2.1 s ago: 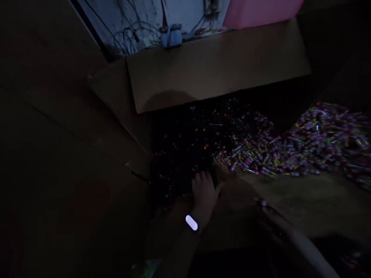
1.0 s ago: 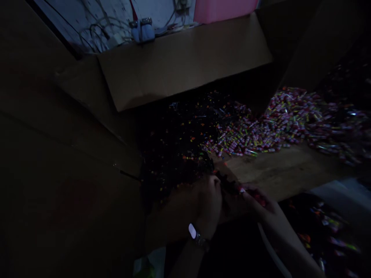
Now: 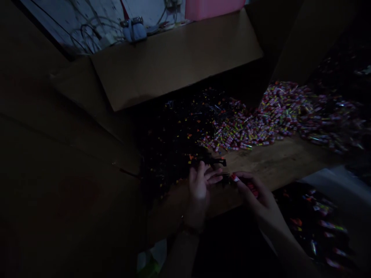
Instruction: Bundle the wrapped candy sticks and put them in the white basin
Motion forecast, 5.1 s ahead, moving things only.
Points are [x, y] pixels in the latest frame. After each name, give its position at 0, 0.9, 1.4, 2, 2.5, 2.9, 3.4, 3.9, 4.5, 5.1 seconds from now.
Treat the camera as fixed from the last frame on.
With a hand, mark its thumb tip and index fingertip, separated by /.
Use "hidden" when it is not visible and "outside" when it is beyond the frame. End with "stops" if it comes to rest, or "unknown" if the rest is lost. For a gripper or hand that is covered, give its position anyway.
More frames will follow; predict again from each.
bunch of dark wrapped candy sticks: [219, 176] [212, 177] [213, 181] [233, 184] [224, 184] [225, 188] [226, 198] [224, 177] [221, 180] [220, 184]
handful of pink wrapped candies: [247, 186] [245, 200] [237, 194] [262, 178] [254, 185] [254, 185] [251, 196] [249, 178] [239, 175] [242, 182]
left hand: [204, 158]/[204, 162] [213, 172]/[201, 168] [216, 181]/[206, 175] [230, 187]/[235, 176] [230, 192]/[228, 175] [233, 196]/[231, 176] [234, 212]/[238, 191] [206, 161]/[204, 148] [221, 183]/[225, 176] [225, 191]/[227, 185]
right hand: [239, 183]/[235, 178] [232, 197]/[230, 192] [233, 198]/[224, 184] [262, 179]/[264, 167] [243, 186]/[237, 180] [243, 188]/[241, 185] [242, 196]/[239, 194] [244, 178]/[244, 168] [232, 178]/[229, 172] [234, 184]/[227, 180]

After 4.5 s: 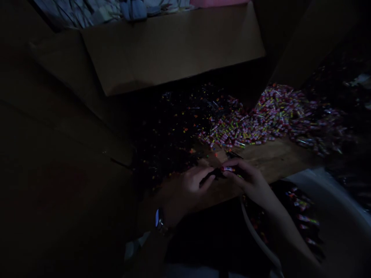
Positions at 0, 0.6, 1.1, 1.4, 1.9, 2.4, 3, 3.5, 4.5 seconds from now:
left hand: [214, 178]/[218, 171] [218, 185]/[219, 180] [220, 192]/[223, 187] [230, 194]/[228, 181] [198, 162]/[201, 153] [196, 164]/[200, 155] stops
right hand: [225, 173]/[222, 167] [226, 178]/[219, 174] [229, 188]/[221, 185] [238, 188]/[227, 180] [213, 146]/[207, 139] [196, 141]/[198, 138] [192, 139]/[194, 135] [219, 134]/[217, 137] unknown

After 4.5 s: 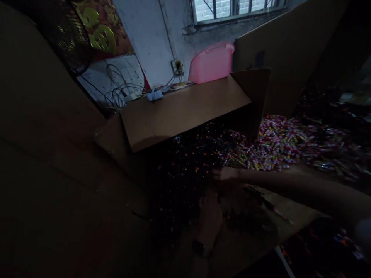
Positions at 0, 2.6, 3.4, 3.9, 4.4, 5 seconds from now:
bunch of dark wrapped candy sticks: [246, 222] [246, 222] [246, 222] [249, 213] [257, 223] [277, 217]
handful of pink wrapped candies: hidden [278, 171] [276, 176] [273, 189] [297, 196] [325, 184]
left hand: [217, 205]/[218, 193] [216, 198]/[217, 190] [225, 180]/[226, 177] [248, 202]/[245, 193] [250, 225]/[252, 212] [306, 232]/[290, 206]

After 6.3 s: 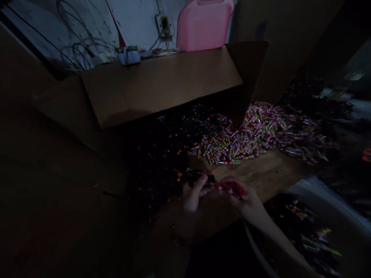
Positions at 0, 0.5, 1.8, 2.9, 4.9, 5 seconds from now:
bunch of dark wrapped candy sticks: [200, 179] [201, 184] [201, 185] [212, 198] [214, 189] [218, 191]
handful of pink wrapped candies: [233, 189] [228, 202] [235, 185] [232, 199] [232, 197] [244, 197]
left hand: [209, 176]/[205, 174] [209, 179]/[206, 179] [202, 173]/[205, 170] [215, 198]/[223, 193] [214, 193]/[209, 185] [204, 192]/[197, 185]
right hand: [220, 191]/[220, 186] [226, 200]/[219, 191] [224, 190]/[225, 184] [231, 199]/[221, 196] [219, 199]/[221, 198] [231, 199]/[231, 196]

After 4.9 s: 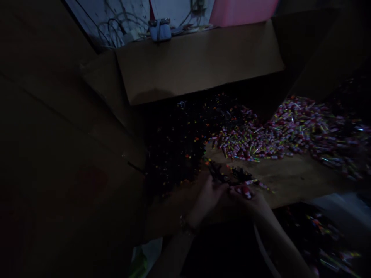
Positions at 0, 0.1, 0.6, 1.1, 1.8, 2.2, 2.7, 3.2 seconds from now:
bunch of dark wrapped candy sticks: [226, 179] [230, 183] [220, 184] [223, 183] [223, 183] [225, 182] [220, 188] [220, 188]
handful of pink wrapped candies: [245, 191] [258, 194] [247, 182] [245, 178] [244, 182] [241, 196] [260, 181] [237, 180]
left hand: [227, 183]/[222, 175] [215, 181]/[210, 173] [201, 171]/[204, 163] [219, 180]/[222, 174] [219, 181]/[221, 175] [220, 193]/[224, 189] [201, 162]/[194, 158] [196, 180]/[196, 165]
right hand: [231, 189]/[232, 190] [243, 192]/[243, 190] [236, 183]/[238, 180] [232, 178]/[230, 175] [233, 180]/[228, 175] [236, 195]/[225, 187] [252, 178]/[251, 172] [228, 180]/[223, 176]

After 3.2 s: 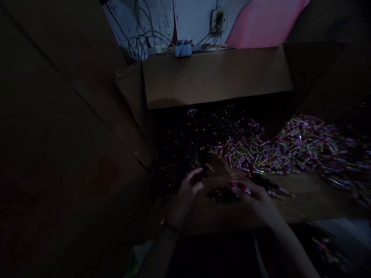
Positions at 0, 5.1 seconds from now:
bunch of dark wrapped candy sticks: [223, 195] [332, 254]
left hand: [201, 184]/[202, 170] [349, 253]/[338, 225]
right hand: [233, 187]/[228, 183] outside/[352, 277]

